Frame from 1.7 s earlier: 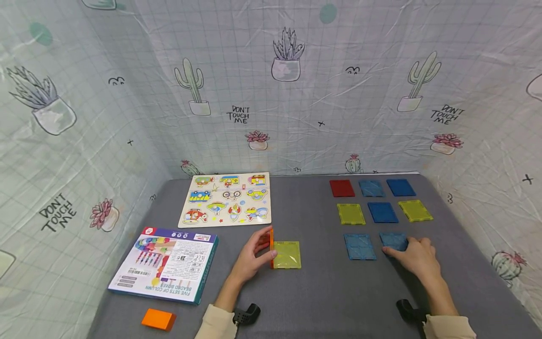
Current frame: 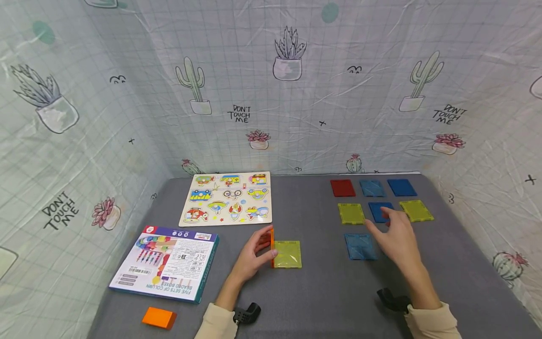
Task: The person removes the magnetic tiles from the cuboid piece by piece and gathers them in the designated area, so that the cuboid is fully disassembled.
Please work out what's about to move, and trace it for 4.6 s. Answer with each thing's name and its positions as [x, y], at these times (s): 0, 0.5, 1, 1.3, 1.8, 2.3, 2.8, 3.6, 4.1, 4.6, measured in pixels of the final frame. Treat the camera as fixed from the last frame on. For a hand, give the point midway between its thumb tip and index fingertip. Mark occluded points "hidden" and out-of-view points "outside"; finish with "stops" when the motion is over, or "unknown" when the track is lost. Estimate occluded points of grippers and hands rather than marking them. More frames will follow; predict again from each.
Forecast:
right hand: [374, 216] [352, 215] [332, 216] [319, 220] [305, 224] [296, 230] [291, 238] [288, 253] stops

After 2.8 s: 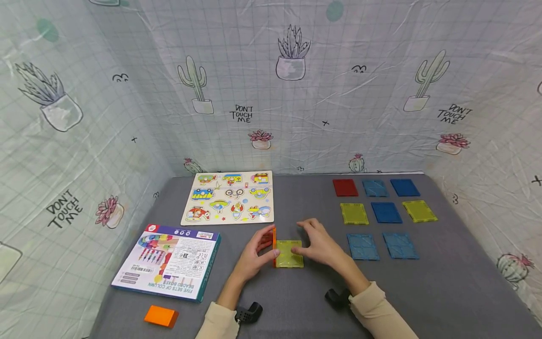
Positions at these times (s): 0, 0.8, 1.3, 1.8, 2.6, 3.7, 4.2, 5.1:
yellow square magnetic tile: [290, 253] [289, 254] [290, 254] [292, 252] [301, 245] [305, 241] [307, 240] [312, 227]
right hand: [293, 238] [290, 252] [290, 255] [292, 255] [300, 246] [305, 243] [308, 239] [320, 227]

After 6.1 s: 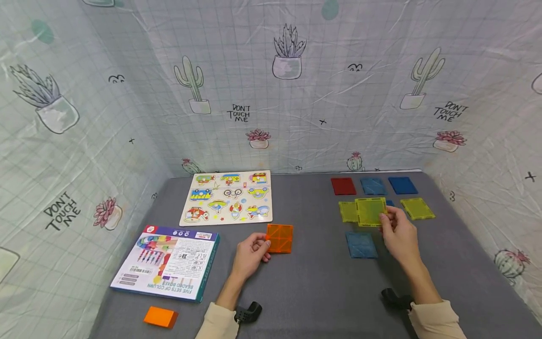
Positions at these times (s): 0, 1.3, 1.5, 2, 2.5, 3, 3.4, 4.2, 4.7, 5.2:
yellow square magnetic tile: [371, 212] [431, 231] [435, 235] [436, 239] stops
orange square magnetic tile: [279, 238] [280, 240] [280, 239] [280, 239] [280, 239] [279, 238] [284, 243] [339, 276] [362, 287] [371, 286]
left hand: [269, 241] [269, 242] [269, 242] [269, 242] [269, 241] [268, 240] [273, 246] [330, 282] [353, 292] [359, 290]
right hand: [382, 212] [447, 231] [451, 234] [454, 236] [447, 239] stops

